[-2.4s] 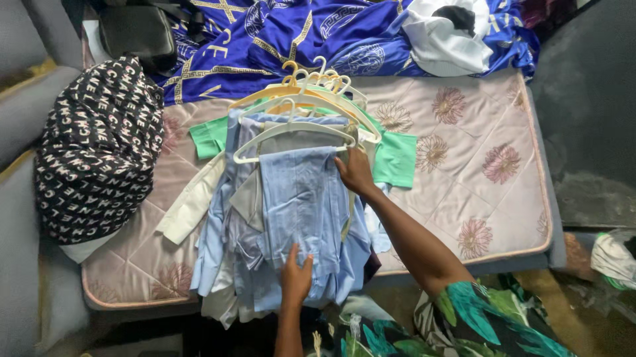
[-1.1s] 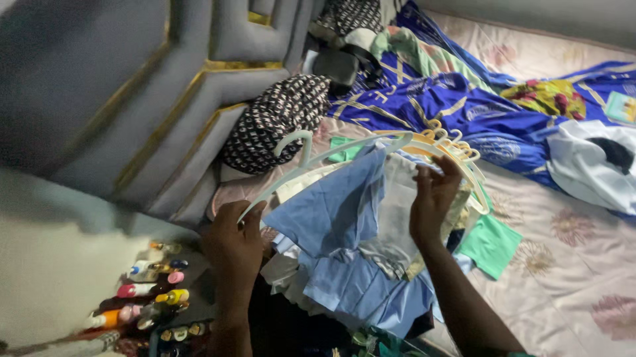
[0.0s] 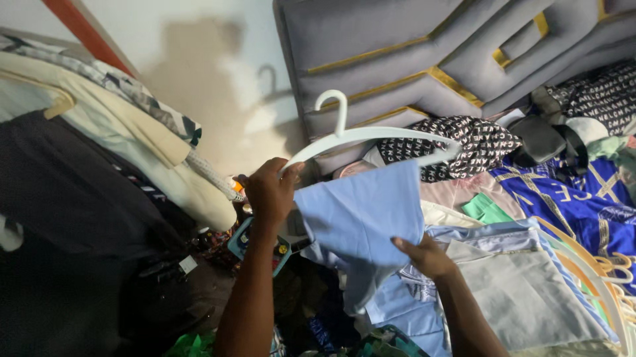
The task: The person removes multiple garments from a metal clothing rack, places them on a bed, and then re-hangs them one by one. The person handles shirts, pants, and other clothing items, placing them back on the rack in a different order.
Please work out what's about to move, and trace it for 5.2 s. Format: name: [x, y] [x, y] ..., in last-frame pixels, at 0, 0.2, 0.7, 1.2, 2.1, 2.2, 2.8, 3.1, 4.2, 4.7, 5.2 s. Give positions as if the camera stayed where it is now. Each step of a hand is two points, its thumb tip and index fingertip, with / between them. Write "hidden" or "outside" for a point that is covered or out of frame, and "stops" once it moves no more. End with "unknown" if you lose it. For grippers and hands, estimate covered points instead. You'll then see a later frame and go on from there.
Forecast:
light blue trousers on white hanger: [363, 213] [364, 220] [294, 235] [127, 240] [75, 257] stops
grey shorts on white hanger: [517, 297] [517, 297] [517, 297] [517, 297] [517, 297] [517, 297] [517, 297] [476, 318] [449, 292] [381, 277] [363, 311]
left hand: [302, 164]/[294, 170] [304, 175]/[290, 179] [226, 208]/[219, 208] [18, 213]/outside [206, 234]/[186, 226] [249, 242]/[238, 229] [392, 315]/[395, 311] [403, 334]/[404, 326] [401, 231]/[392, 210] [325, 213]/[321, 215] [282, 243]/[273, 249]
right hand: [394, 242]/[389, 230] [395, 241]/[390, 234] [373, 196]/[381, 178] [146, 170]/[164, 177] [224, 232]/[227, 231] [257, 255]/[257, 251] outside [526, 355]/outside outside [443, 284]/[453, 275] [415, 287]/[412, 280]

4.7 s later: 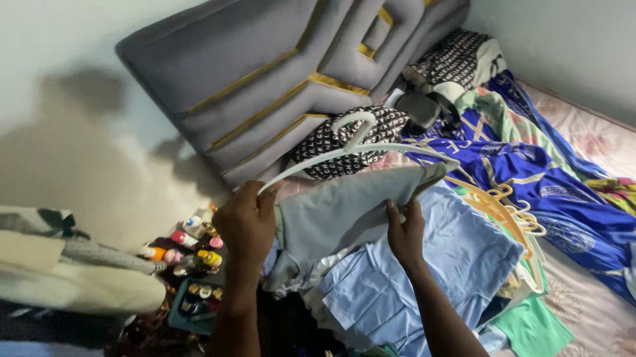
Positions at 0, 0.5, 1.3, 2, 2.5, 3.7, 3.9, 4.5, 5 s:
grey shorts on white hanger: [343, 213] [343, 252] outside outside outside hidden hidden hidden hidden
light blue garment on yellow hanger: [437, 263] [437, 263] [437, 263] hidden hidden [410, 255] [414, 262] [423, 267] [423, 284]
left hand: [271, 184]/[268, 188] [244, 230]/[238, 242] outside outside outside [382, 317]/[380, 309] [371, 314]/[368, 306] [363, 285]/[357, 273] [337, 218]/[331, 215]
right hand: [393, 201]/[396, 192] [374, 217]/[369, 214] [328, 213]/[327, 226] outside outside [466, 267]/[483, 266] [483, 254]/[501, 254] [489, 262]/[490, 270] [498, 255]/[506, 249]

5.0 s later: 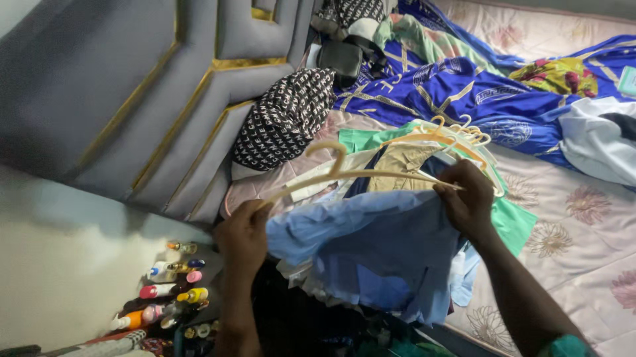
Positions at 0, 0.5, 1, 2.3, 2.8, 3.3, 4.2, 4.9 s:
light blue garment on yellow hanger: [373, 238] [264, 240] [247, 297] outside outside outside stops
tan and navy shirt on white hanger: [402, 167] [402, 167] [402, 167] [402, 167] [402, 167] [402, 167] [454, 256] [474, 258]
left hand: [270, 204]/[264, 204] [99, 288]/[104, 295] outside outside outside outside [416, 294]/[410, 291] [424, 317]/[413, 295]
right hand: [437, 183]/[443, 174] [363, 196]/[362, 195] [300, 206]/[302, 210] outside outside [358, 346]/[345, 344] [492, 243]/[503, 241] [505, 255]/[509, 263]

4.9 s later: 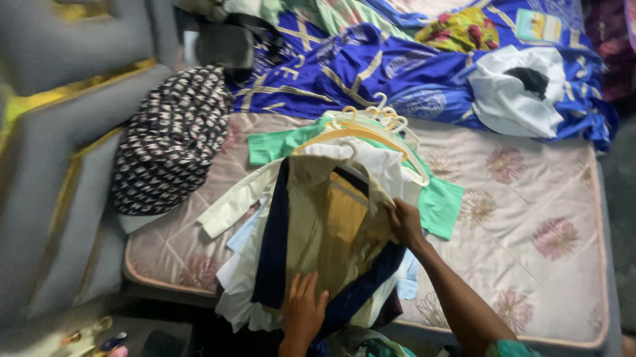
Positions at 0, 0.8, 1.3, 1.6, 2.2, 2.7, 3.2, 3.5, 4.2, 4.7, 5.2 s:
white garment on yellow hanger: [383, 169] [383, 169] [383, 169] [383, 169] [383, 169] [383, 169] [383, 169] [383, 169] [383, 169] [354, 267] [357, 277]
left hand: [324, 292]/[312, 273] outside outside outside outside unknown
right hand: [386, 204]/[391, 209] [310, 293]/[321, 291] [195, 319]/[199, 288] [167, 326]/[155, 330] outside outside unknown

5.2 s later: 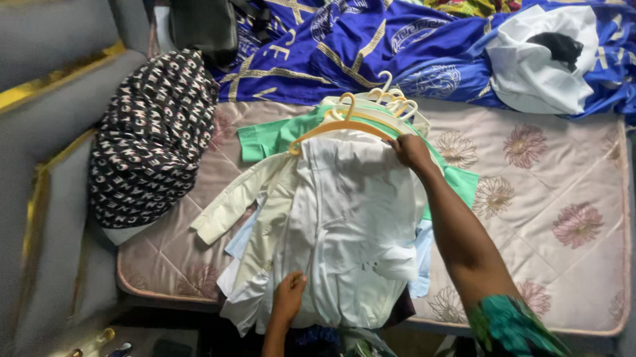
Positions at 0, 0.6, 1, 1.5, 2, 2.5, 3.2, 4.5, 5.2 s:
white garment on yellow hanger: [353, 213] outside outside hidden hidden hidden outside hidden hidden
white garment on white hanger: hidden outside outside outside outside outside outside outside [329, 281]
left hand: [304, 277]/[301, 273] [235, 282]/[177, 267] outside unknown
right hand: [389, 142]/[398, 148] [409, 216]/[416, 216] [348, 256]/[332, 206] [235, 295]/[243, 279] outside outside unknown

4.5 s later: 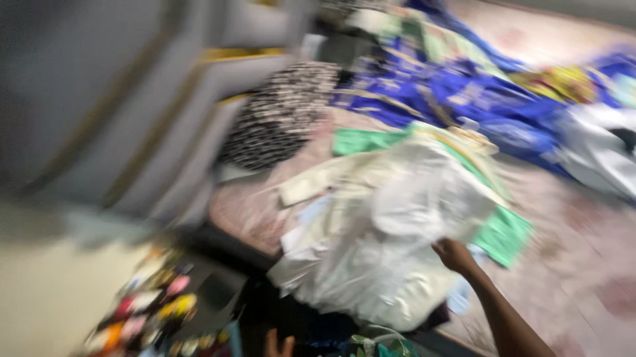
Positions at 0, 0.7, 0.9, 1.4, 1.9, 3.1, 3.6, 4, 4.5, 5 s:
white garment on white hanger: [417, 208] [437, 197] [438, 201] [421, 217] [369, 274] [274, 300] [196, 306] outside outside outside
left hand: [315, 343]/[300, 335] [407, 260]/[397, 251] [383, 280]/[375, 274] [356, 232]/[320, 216] [250, 254]/[250, 250] outside outside outside outside outside
right hand: [429, 243]/[436, 246] [502, 195]/[521, 199] [509, 190]/[517, 199] [499, 199]/[504, 202] [450, 185]/[466, 164] [321, 231]/[306, 216] [346, 231]/[350, 228] [339, 228]/[330, 233] outside outside

